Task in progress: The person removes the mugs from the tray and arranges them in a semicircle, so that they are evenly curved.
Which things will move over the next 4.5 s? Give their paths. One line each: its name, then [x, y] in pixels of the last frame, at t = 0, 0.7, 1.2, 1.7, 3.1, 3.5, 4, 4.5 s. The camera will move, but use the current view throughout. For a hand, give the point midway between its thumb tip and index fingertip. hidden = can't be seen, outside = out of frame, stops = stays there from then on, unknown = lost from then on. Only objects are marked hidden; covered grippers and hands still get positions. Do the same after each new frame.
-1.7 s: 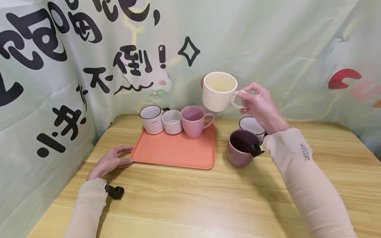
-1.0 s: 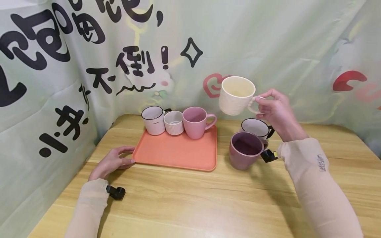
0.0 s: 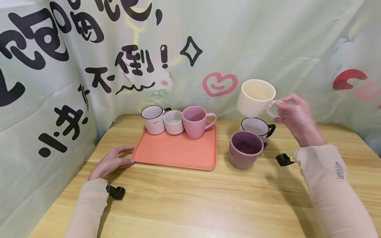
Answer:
cream mug with ring handle: [257, 99] [269, 100] [275, 103] [274, 107] [276, 124] stops
right hand: [281, 102] [294, 105] [300, 109] [298, 112] [294, 133] [295, 135] [298, 134] [300, 112]

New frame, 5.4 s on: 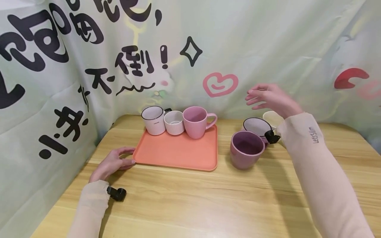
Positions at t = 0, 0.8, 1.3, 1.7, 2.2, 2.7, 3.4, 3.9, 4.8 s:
large pink mug: [195, 122] [195, 122] [195, 122] [195, 122] [196, 122] [202, 121] [211, 107] [221, 98] [257, 91]
right hand: [251, 93] [228, 98] [221, 103] [219, 108] [215, 115] [216, 113] [228, 102] [239, 94] [277, 91]

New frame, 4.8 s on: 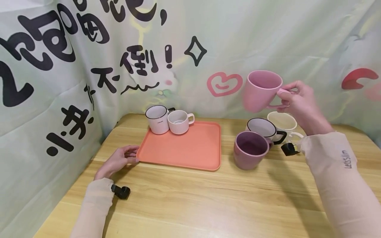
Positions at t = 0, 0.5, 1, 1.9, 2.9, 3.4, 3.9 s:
large pink mug: [261, 91] [287, 86] [297, 91] [315, 100] [324, 117] [322, 128] [315, 133]
right hand: [283, 91] [310, 88] [323, 92] [341, 104] [351, 122] [344, 132] [333, 139]

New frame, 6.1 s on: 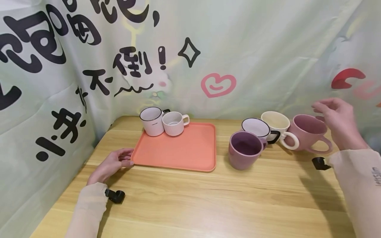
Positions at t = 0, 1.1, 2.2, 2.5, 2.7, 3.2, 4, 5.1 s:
right hand: [317, 103] [266, 87] [230, 84] [220, 85] [212, 87] [200, 95] [192, 107] [190, 117]

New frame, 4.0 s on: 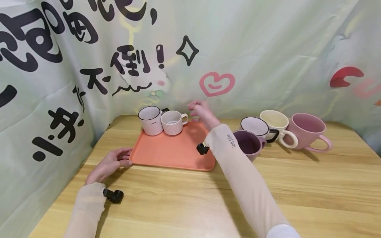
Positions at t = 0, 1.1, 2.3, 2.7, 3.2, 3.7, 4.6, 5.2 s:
small white ribbed cup: [172, 122] [172, 122] [173, 125] [174, 126] [173, 124] [173, 120] [187, 110] [200, 110]
right hand: [191, 106] [188, 116] [185, 124] [187, 124] [186, 123] [187, 119] [203, 110] [218, 111]

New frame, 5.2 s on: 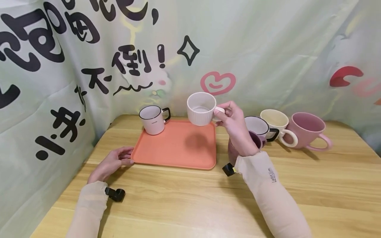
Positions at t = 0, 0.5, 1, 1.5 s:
small white ribbed cup: [201, 109] [220, 109] [248, 113] [269, 113]
right hand: [219, 110] [240, 111] [268, 116] [291, 117]

